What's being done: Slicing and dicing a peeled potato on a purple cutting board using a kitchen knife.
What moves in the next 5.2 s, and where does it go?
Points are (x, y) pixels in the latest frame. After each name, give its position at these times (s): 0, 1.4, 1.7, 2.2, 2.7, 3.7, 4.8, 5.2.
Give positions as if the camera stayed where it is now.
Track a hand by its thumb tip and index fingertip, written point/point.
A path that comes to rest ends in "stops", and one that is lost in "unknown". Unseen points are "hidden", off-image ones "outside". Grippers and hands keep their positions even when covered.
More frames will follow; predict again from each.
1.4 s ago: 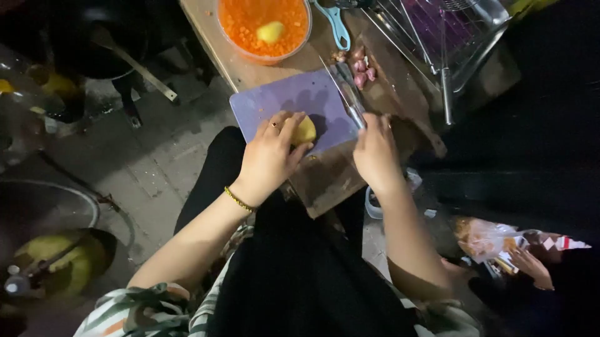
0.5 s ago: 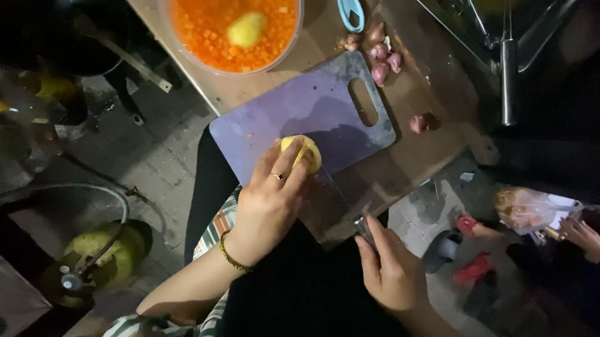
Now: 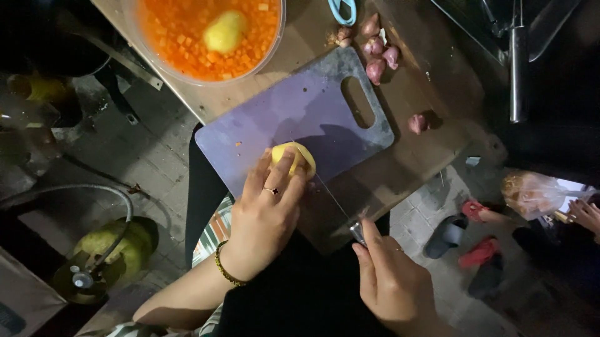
kitchen knife: (337, 202) (322, 197) (307, 178) (323, 199) (308, 186) (321, 207) (318, 208) (297, 189)
peeled yellow potato: (294, 161) (286, 168) (285, 171) (289, 167) (292, 166) (293, 167) (291, 167) (289, 173)
left hand: (292, 196)/(303, 168) (292, 191)/(297, 169) (301, 191)/(292, 173) (296, 187)/(290, 169) (297, 190)/(291, 173) (291, 189)/(289, 178) (284, 193)/(283, 184) (284, 199)/(286, 192)
right hand: (361, 248)/(365, 218) (340, 244)/(345, 210) (332, 221)/(332, 191) (343, 246)/(348, 215) (330, 232)/(332, 200) (345, 260)/(349, 225) (342, 264)/(345, 229) (312, 230)/(316, 201)

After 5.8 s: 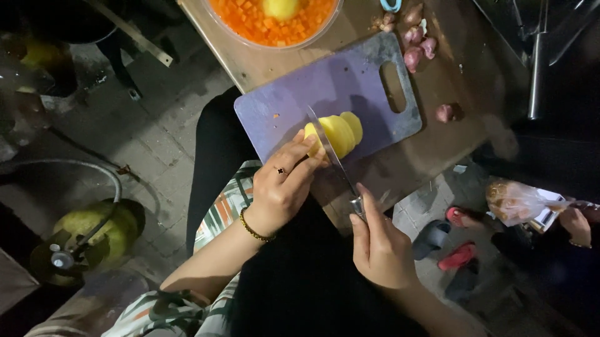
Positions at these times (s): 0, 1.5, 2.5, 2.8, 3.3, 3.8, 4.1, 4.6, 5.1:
kitchen knife: (340, 169) (341, 160) (344, 167) (341, 169) (327, 151) (324, 153) (329, 148) (355, 145) (361, 161)
peeled yellow potato: (331, 137) (341, 135) (343, 134) (342, 134) (342, 134) (344, 136) (345, 133) (343, 136) (360, 130)
left hand: (319, 157)/(318, 153) (323, 159)/(332, 153) (324, 162)/(325, 151) (322, 162)/(323, 151) (319, 165)/(322, 153) (320, 162)/(327, 156) (317, 162)/(327, 155) (333, 160)/(323, 140) (316, 162)/(326, 145)
right hand: (356, 220)/(363, 188) (351, 193)/(358, 173) (359, 215)/(367, 193) (358, 214)/(361, 191) (341, 200)/(345, 175) (338, 193)/(341, 169) (337, 184)/(338, 151) (370, 197)/(380, 159) (374, 208)/(385, 175)

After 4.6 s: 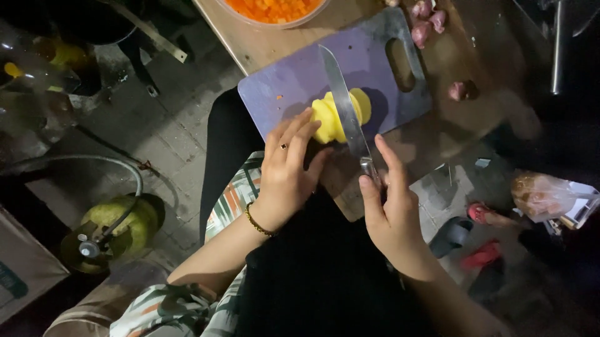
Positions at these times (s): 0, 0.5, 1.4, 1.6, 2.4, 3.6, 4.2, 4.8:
kitchen knife: (353, 127) (361, 145) (339, 158) (338, 160) (334, 161) (329, 160) (326, 159) (329, 163)
peeled yellow potato: (339, 116) (359, 110) stops
small potato end piece: hidden (316, 135) (306, 120) (306, 116) (309, 116) (312, 120) stops
left hand: (331, 143)/(319, 121) (313, 143)/(321, 126) (310, 140)/(314, 127) (307, 138)/(311, 125) (315, 133)/(316, 128) (309, 139)/(310, 131) stops
right hand: (369, 181)/(379, 141) (375, 193)/(386, 159) (358, 210)/(363, 181) (361, 209)/(364, 181) (350, 201)/(353, 178) (349, 209)/(354, 180) (344, 206)/(349, 181) (345, 211)/(352, 184)

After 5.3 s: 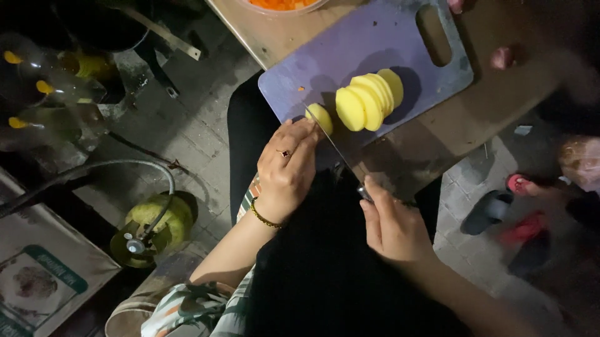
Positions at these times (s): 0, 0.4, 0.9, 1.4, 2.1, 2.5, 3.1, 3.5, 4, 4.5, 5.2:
kitchen knife: (342, 159) (345, 163) (341, 158) (336, 151) (389, 142) (364, 152) (345, 154) (339, 158) (339, 161) (334, 153) (333, 154)
left hand: (314, 135)/(322, 130) (316, 138)/(318, 133) (317, 135)/(322, 130) (317, 137)/(320, 135) (333, 131)/(336, 130) (322, 132)/(324, 128) (314, 131)/(315, 129) (314, 135)/(318, 128) (314, 140)/(317, 138) (310, 142)/(317, 133) (310, 139)/(313, 139)
right hand: (361, 205)/(364, 182) (365, 210)/(370, 182) (356, 200)/(361, 179) (353, 198)/(356, 178) (398, 197)/(409, 178) (382, 205)/(390, 181) (361, 201)/(366, 177) (355, 204)/(360, 179) (357, 203)/(362, 178) (349, 194)/(352, 171) (347, 196)/(351, 173)

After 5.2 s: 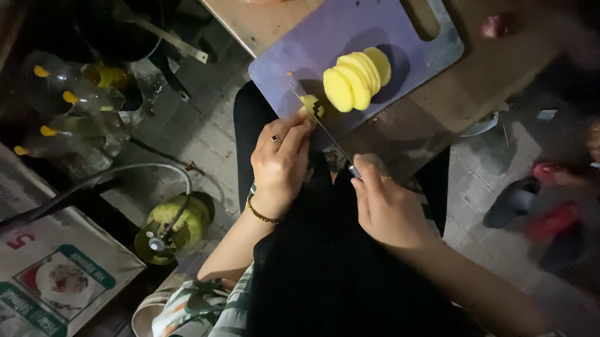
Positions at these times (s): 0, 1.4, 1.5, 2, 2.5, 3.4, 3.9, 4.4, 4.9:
kitchen knife: (333, 139) (333, 148) (333, 147) (335, 145) (325, 138) (326, 138) (348, 127) (353, 123) (355, 123)
small potato end piece: (310, 108) (313, 108) (313, 108) (317, 107) (315, 107) (315, 106) (311, 106) (316, 102) (323, 102)
left hand: (306, 125)/(309, 125) (306, 124)/(307, 126) (307, 123)/(308, 126) (311, 124)/(308, 127) (311, 125)/(309, 127) (311, 126)/(309, 127) (333, 129)/(300, 88) (329, 110)/(315, 88) (327, 98)/(311, 87)
right hand: (349, 181)/(352, 157) (351, 188)/(353, 167) (350, 188)/(353, 165) (347, 183)/(353, 160) (338, 174)/(342, 153) (342, 175)/(344, 157) (369, 176)/(374, 154) (375, 173)/(379, 152) (377, 172)/(380, 150)

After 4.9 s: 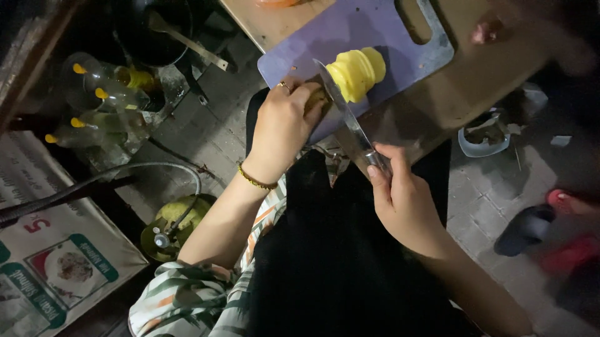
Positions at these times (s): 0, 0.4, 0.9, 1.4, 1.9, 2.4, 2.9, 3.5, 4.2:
kitchen knife: (352, 124) (355, 120) (356, 119) (361, 117) (357, 125) (368, 102) (404, 121) (438, 110) (410, 117)
small potato end piece: (319, 96) (321, 88) (315, 71) stops
left hand: (328, 101)/(314, 90) (312, 84)/(318, 67) (316, 106)/(281, 50) (328, 111)/(299, 29) (300, 71)/(281, 3) (339, 112)/(335, 59) (345, 112)/(343, 69) (334, 99)/(360, 69) (313, 123)/(320, 110)
right hand: (372, 170)/(375, 150) (376, 172)/(382, 148) (376, 170)/(383, 146) (380, 170)/(387, 144) (376, 164)/(385, 138) (399, 140)/(400, 116) (437, 162)/(440, 136) (467, 163)/(481, 135) (436, 171)/(451, 157)

